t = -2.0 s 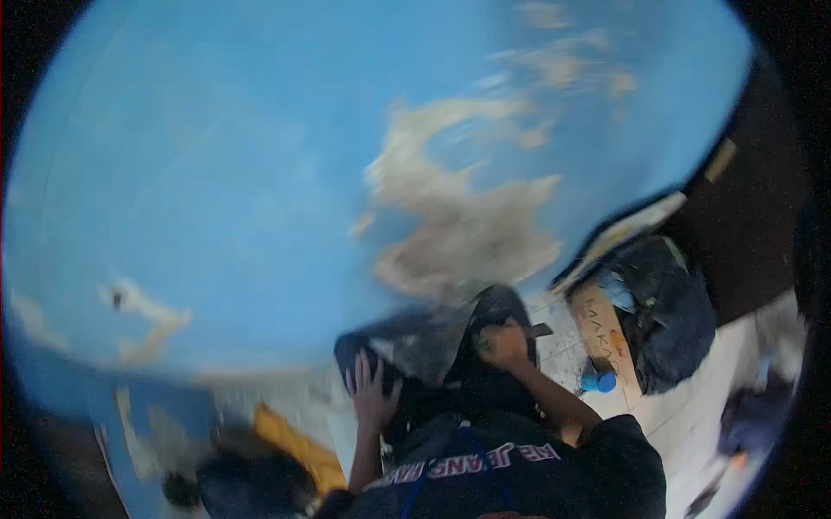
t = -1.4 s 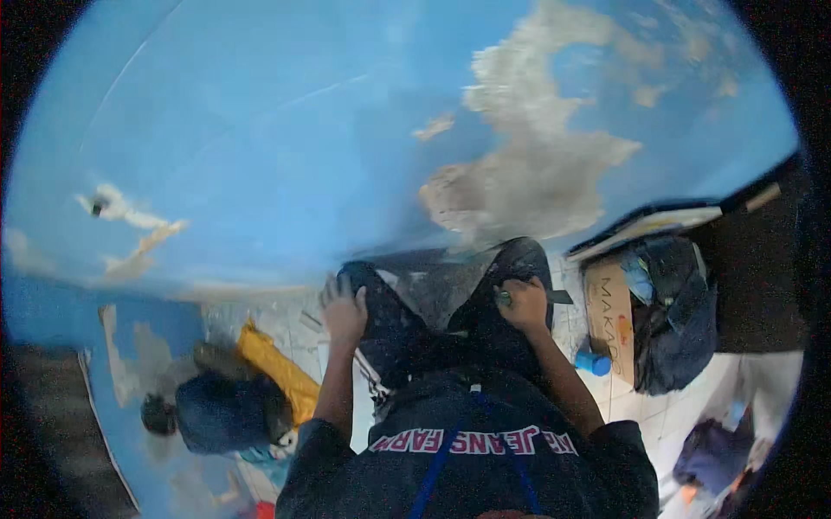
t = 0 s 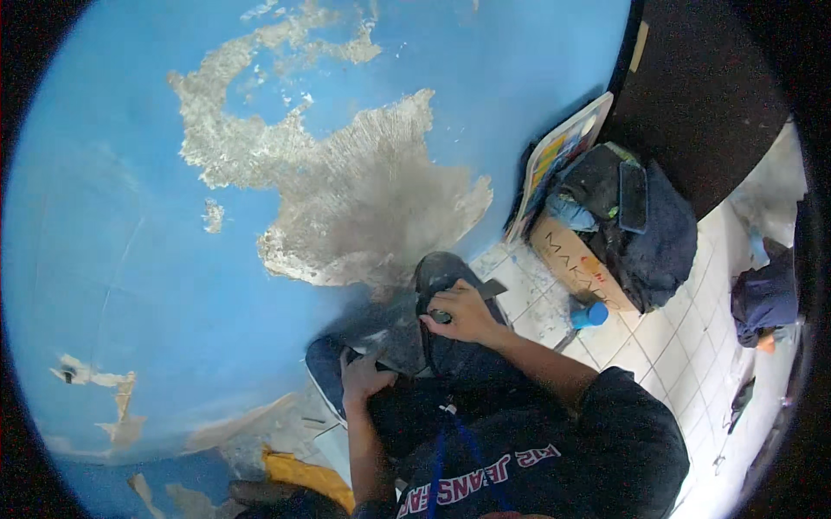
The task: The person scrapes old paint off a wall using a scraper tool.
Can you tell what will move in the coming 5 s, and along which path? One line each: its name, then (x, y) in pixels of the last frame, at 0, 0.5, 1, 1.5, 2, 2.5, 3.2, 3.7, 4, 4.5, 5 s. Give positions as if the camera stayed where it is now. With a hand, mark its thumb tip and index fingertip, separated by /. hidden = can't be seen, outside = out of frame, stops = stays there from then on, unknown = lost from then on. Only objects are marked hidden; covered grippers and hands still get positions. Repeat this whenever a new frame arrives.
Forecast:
green-handled paint scraper: (467, 302) (424, 234) (399, 258) (440, 195) (459, 228) (423, 206) (457, 187) (410, 245) (347, 287) (377, 231) (239, 217)
wide-bladed putty knife: (397, 345) (399, 325) stops
left hand: (396, 373)/(381, 347) (382, 313)/(376, 299) (349, 319)/(366, 309) (364, 310)/(380, 303) (362, 315)/(379, 307) (368, 311)/(382, 303) (373, 312)/(384, 305) (365, 316)/(379, 308) (375, 308)/(388, 302) stops
right hand: (425, 322)/(436, 314) (416, 285)/(417, 279) (382, 341)/(390, 330) (404, 204)/(412, 202) (452, 226)/(458, 241) (411, 242)/(429, 251) (441, 204)/(451, 200) (449, 336)/(439, 321) (353, 424)/(370, 385) (734, 332)/(596, 328) (368, 69)/(331, 203)

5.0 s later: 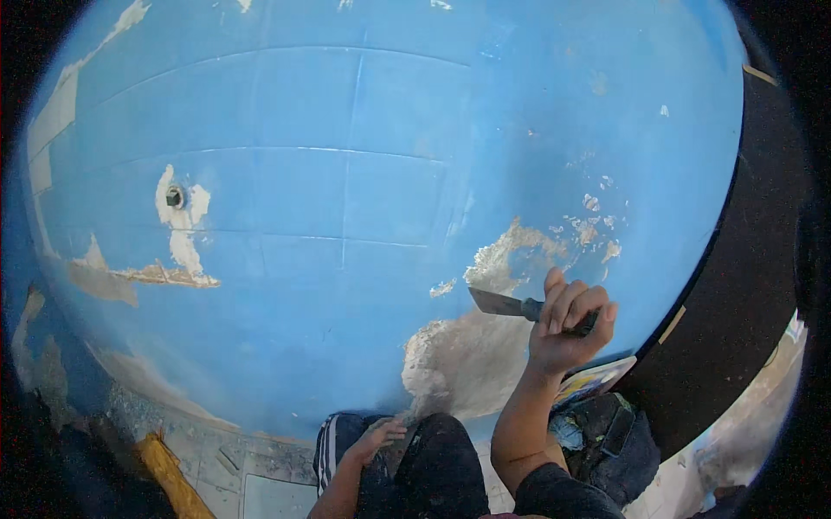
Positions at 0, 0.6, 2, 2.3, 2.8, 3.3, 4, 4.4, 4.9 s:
green-handled paint scraper: (530, 309) (504, 313) (517, 331) (501, 319) (523, 339) (515, 322) (444, 445) (428, 456) (425, 456)
left hand: (395, 422)/(400, 421) (396, 421)/(403, 423) (400, 420)/(404, 421) (401, 421)/(404, 422) (400, 420)/(403, 421) (402, 421)/(405, 423) (372, 422)/(367, 424) (346, 420)/(339, 431) (245, 353)/(246, 353)
right hand: (618, 307)/(576, 329) (578, 312)/(555, 339) (588, 331)/(563, 352) (566, 313)/(550, 339) (578, 329)/(558, 355) (562, 323)/(551, 346) (431, 433)/(439, 443) (413, 445)/(424, 452) (410, 448)/(423, 455)

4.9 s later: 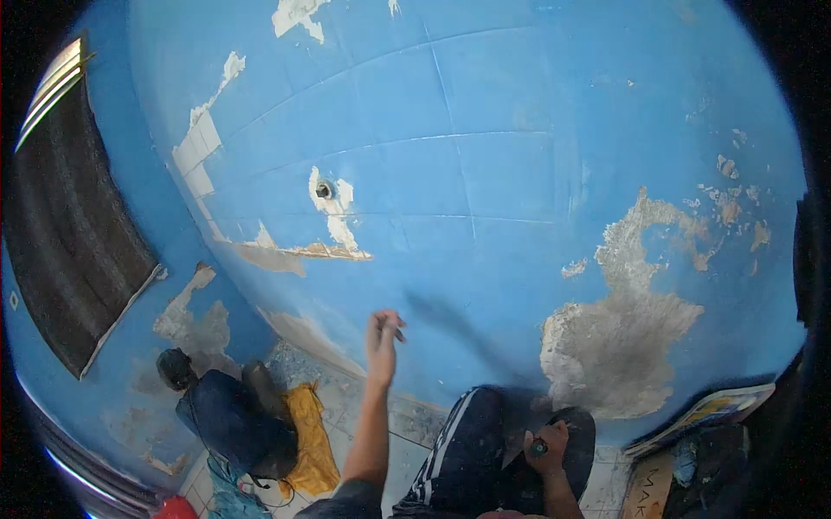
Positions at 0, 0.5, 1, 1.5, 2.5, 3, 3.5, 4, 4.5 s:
left hand: (391, 318)/(394, 318) (325, 195)/(316, 206) (322, 187)/(326, 200) (475, 328)/(436, 300) (538, 396)/(528, 372) (544, 399)/(528, 374) stops
right hand: (528, 434)/(538, 444) (526, 434)/(535, 442) (523, 432)/(532, 443) (525, 436)/(532, 443) (515, 438)/(521, 440) stops

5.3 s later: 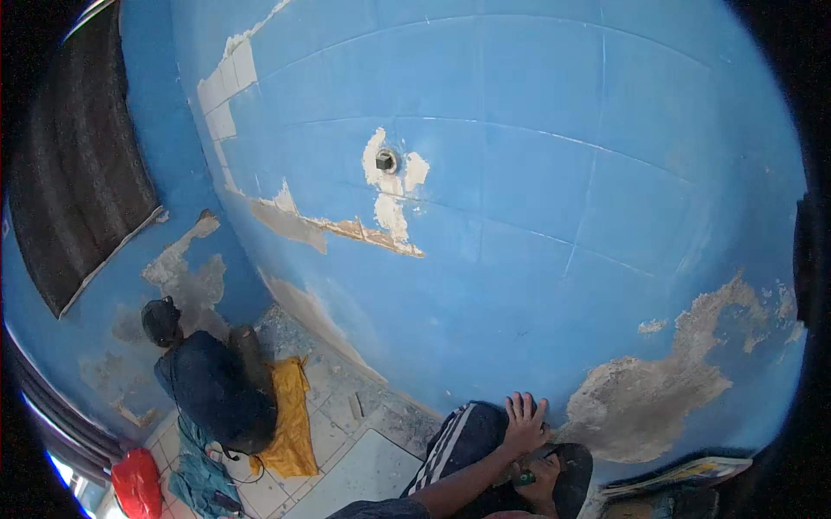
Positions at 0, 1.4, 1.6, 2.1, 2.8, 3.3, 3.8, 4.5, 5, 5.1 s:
green-handled paint scraper: (525, 476) (524, 476) (525, 477) (525, 476) (526, 478) (559, 486) (566, 479) (622, 465) (662, 413) (679, 432)
wide-bladed putty knife: hidden hidden hidden hidden hidden (540, 465) (535, 464) (527, 459) stops
right hand: (516, 466)/(521, 466) (517, 468)/(523, 470) (518, 470)/(524, 471) (513, 471)/(522, 471) (518, 468)/(525, 471) (551, 472)/(551, 478) (569, 495)/(558, 486) (654, 474)/(623, 497) (719, 448)/(677, 472) (728, 465)/(686, 487)

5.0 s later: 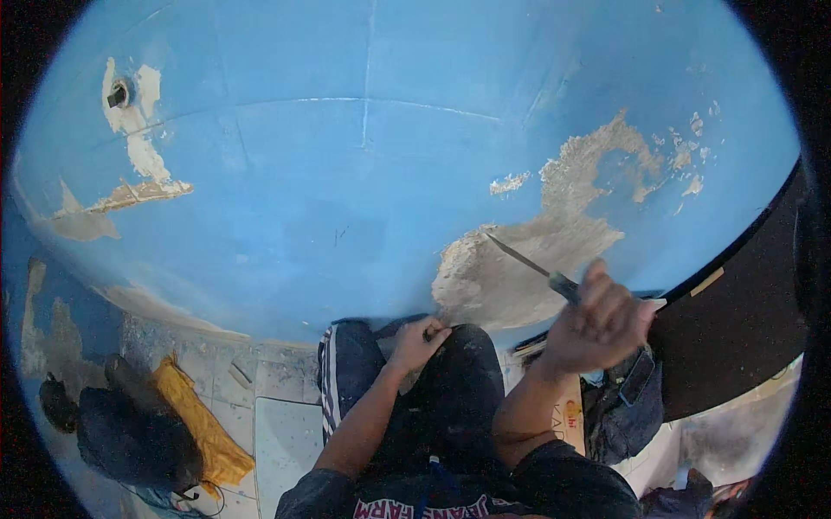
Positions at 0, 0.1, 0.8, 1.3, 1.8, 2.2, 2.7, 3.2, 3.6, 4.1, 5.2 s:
green-handled paint scraper: (560, 283) (590, 300) (607, 311) (578, 272) (556, 297) (594, 305) (567, 279) (578, 292) (554, 274) (592, 301) (638, 296)
right hand: (655, 314)/(609, 345) (673, 329)/(628, 358) (680, 344)/(638, 365) (660, 313)/(619, 334) (637, 309)/(601, 322) (666, 336)/(618, 352) (657, 308)/(615, 335) (660, 318)/(619, 345) (640, 295)/(604, 326) (657, 326)/(615, 348) (706, 346)/(664, 365)

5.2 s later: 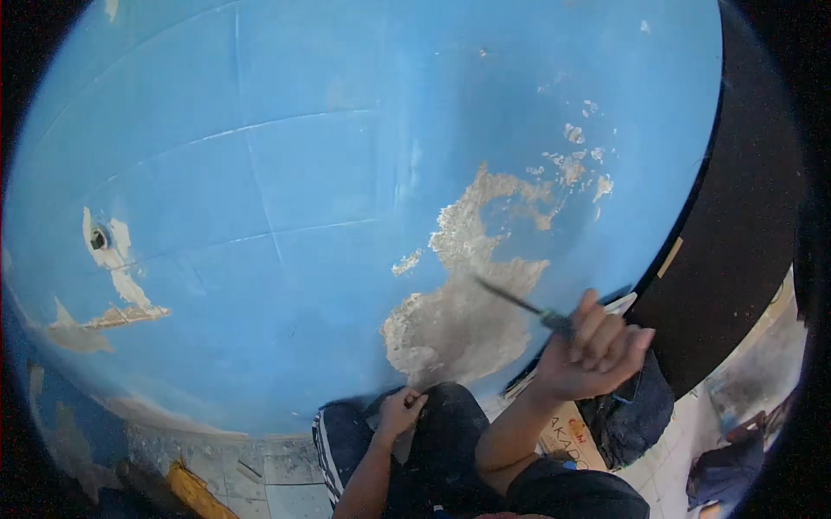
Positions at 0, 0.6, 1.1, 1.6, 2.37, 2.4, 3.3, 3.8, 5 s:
green-handled paint scraper: (549, 318) (566, 269) (478, 278) (468, 278) (482, 267) (482, 264) (478, 275) (472, 274) (484, 262)
right hand: (641, 333)/(600, 367) (658, 353)/(601, 360) (444, 338)/(454, 338) (423, 325)/(436, 334) (434, 317)/(449, 327) (436, 316)/(451, 326) (433, 320)/(448, 329) (426, 319)/(436, 327) (441, 306)/(453, 319)

